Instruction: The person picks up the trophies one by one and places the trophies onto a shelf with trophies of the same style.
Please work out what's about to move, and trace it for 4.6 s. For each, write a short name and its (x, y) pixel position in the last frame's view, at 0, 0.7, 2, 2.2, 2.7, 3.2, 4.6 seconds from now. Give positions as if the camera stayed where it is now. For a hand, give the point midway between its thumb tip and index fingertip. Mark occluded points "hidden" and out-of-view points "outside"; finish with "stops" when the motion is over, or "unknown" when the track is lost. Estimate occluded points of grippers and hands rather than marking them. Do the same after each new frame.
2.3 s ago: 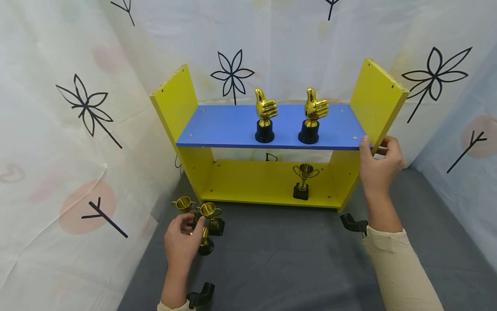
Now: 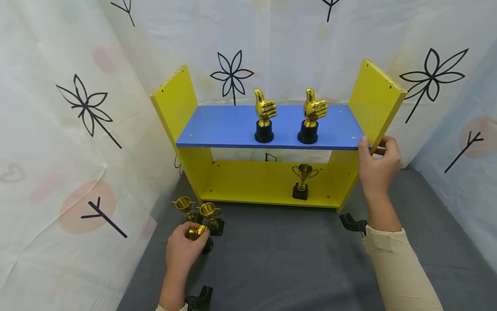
gold thumbs-up trophy with round black base: (201, 236) (202, 235) (203, 234) (203, 234) (204, 231) (203, 230) (203, 225)
left hand: (202, 231) (203, 228) (205, 228) (205, 229) (204, 226) (203, 226) (203, 220)

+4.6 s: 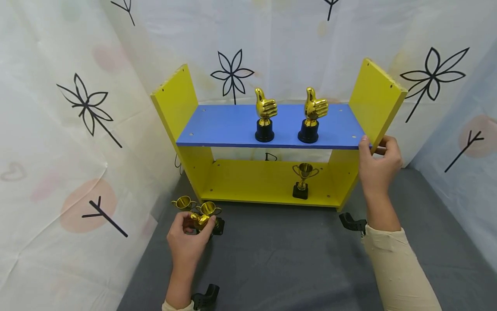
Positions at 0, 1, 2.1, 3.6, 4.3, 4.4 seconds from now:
gold thumbs-up trophy with round black base: (203, 225) (205, 218) (207, 217) (215, 210) (216, 204) (217, 202)
left hand: (203, 219) (206, 213) (209, 210) (218, 203) (219, 197) (219, 195)

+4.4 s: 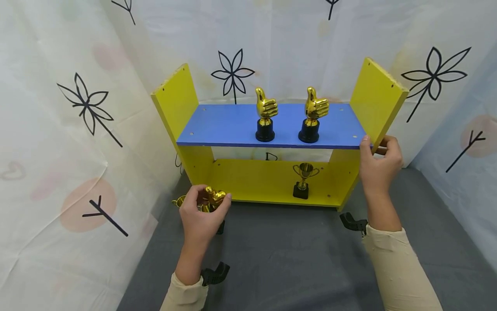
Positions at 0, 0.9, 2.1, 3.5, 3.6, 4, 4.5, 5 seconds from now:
gold thumbs-up trophy with round black base: (217, 202) (222, 190) (222, 180) (222, 167) (222, 166) (223, 161) (225, 156) (223, 151)
left hand: (220, 195) (224, 184) (225, 173) (226, 159) (226, 158) (228, 154) (228, 149) (227, 143)

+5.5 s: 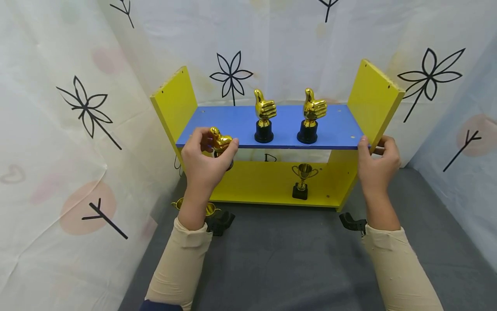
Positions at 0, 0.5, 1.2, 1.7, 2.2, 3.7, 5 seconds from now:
gold thumbs-up trophy with round black base: (222, 148) (222, 141) (222, 133) (223, 127) (225, 121) (228, 115) (228, 117)
left hand: (225, 139) (225, 131) (225, 122) (227, 116) (228, 109) (231, 104) (219, 126)

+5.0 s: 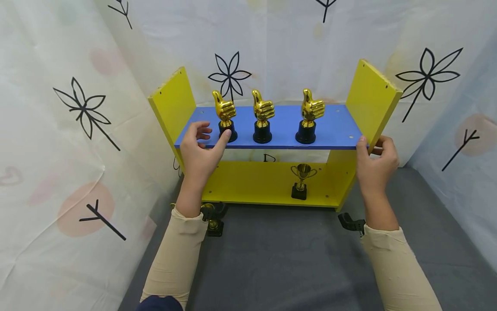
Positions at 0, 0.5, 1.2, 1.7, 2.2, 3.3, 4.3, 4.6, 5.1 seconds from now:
left hand: (218, 127) (208, 140) (203, 158) (198, 170) (197, 181) (203, 196) (208, 207) stops

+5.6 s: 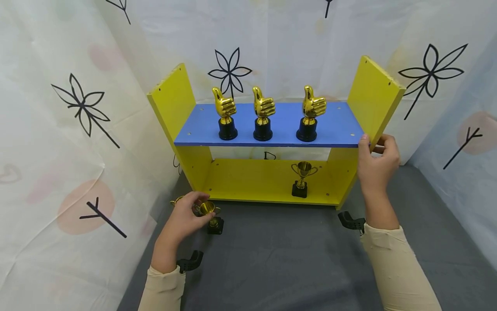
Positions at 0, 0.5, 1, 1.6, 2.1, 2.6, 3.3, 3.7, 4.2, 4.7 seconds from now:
gold cup trophy with square black base: (212, 218) (213, 217) (214, 217) (216, 217) (220, 215) (226, 209) (234, 204) (237, 201) (240, 198) (244, 196)
left hand: (209, 208) (212, 211) (215, 212) (218, 211) (222, 208) (227, 202) (235, 196) (238, 194) (241, 191) (245, 189)

